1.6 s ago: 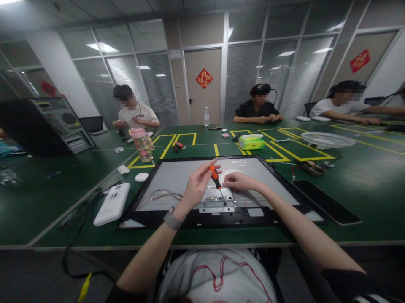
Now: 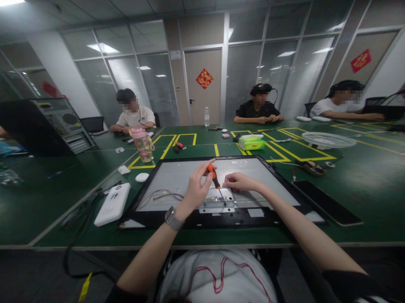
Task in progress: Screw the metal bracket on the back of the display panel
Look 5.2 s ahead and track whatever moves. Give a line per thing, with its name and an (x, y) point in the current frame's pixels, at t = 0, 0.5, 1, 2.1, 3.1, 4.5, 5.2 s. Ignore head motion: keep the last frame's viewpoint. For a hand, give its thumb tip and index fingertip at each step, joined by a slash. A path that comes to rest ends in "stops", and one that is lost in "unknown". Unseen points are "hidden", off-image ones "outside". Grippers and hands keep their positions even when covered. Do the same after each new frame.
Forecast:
orange and black screwdriver: (215, 181) (215, 180) (216, 181) (216, 181) (214, 182) (213, 189) (213, 188)
left hand: (212, 174)/(216, 160) (211, 173)/(215, 162) (214, 175)/(217, 163) (214, 176)/(217, 164) (213, 174)/(216, 169) (218, 179)/(215, 186) (218, 179)/(215, 186)

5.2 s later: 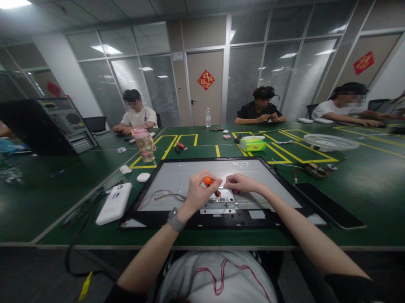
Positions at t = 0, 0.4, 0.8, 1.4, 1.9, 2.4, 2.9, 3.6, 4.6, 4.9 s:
orange and black screwdriver: (215, 189) (215, 190) (215, 191) (212, 194) (212, 192) (213, 189) (214, 184) stops
left hand: (220, 180)/(216, 187) (218, 182)/(217, 188) (218, 181)/(218, 188) (210, 180)/(220, 191) (210, 177)/(218, 190) (209, 172)/(216, 175) (214, 178)/(216, 163) (215, 177)/(217, 161) (208, 172)/(215, 160) (219, 177)/(218, 164)

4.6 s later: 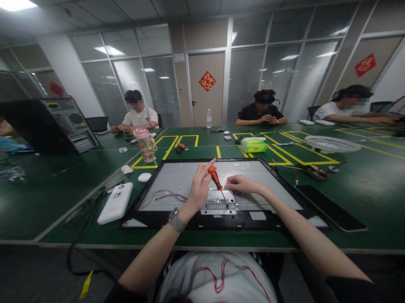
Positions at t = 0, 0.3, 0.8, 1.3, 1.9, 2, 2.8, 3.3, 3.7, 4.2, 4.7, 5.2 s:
left hand: (210, 173)/(216, 160) (220, 178)/(219, 165) (221, 178)/(221, 168) (220, 177)/(221, 166) (219, 177)/(222, 168) (216, 176)/(222, 167) (212, 174)/(220, 163) (217, 175)/(221, 167) (215, 176)/(220, 163) (215, 174)/(219, 164) (217, 175)/(219, 165) (219, 177)/(220, 166)

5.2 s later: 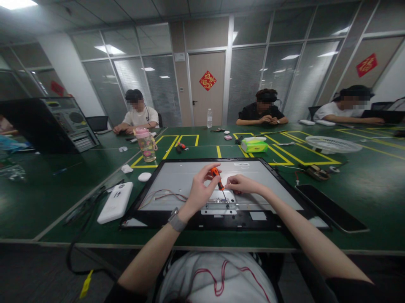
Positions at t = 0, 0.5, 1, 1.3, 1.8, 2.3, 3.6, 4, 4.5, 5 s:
left hand: (219, 177)/(220, 165) (219, 176)/(220, 165) (218, 176)/(219, 166) (219, 176)/(220, 165) (217, 175)/(221, 167) (212, 172)/(219, 163) (213, 171)/(218, 163) (219, 176)/(222, 167) (219, 175)/(220, 165) (214, 172)/(218, 165)

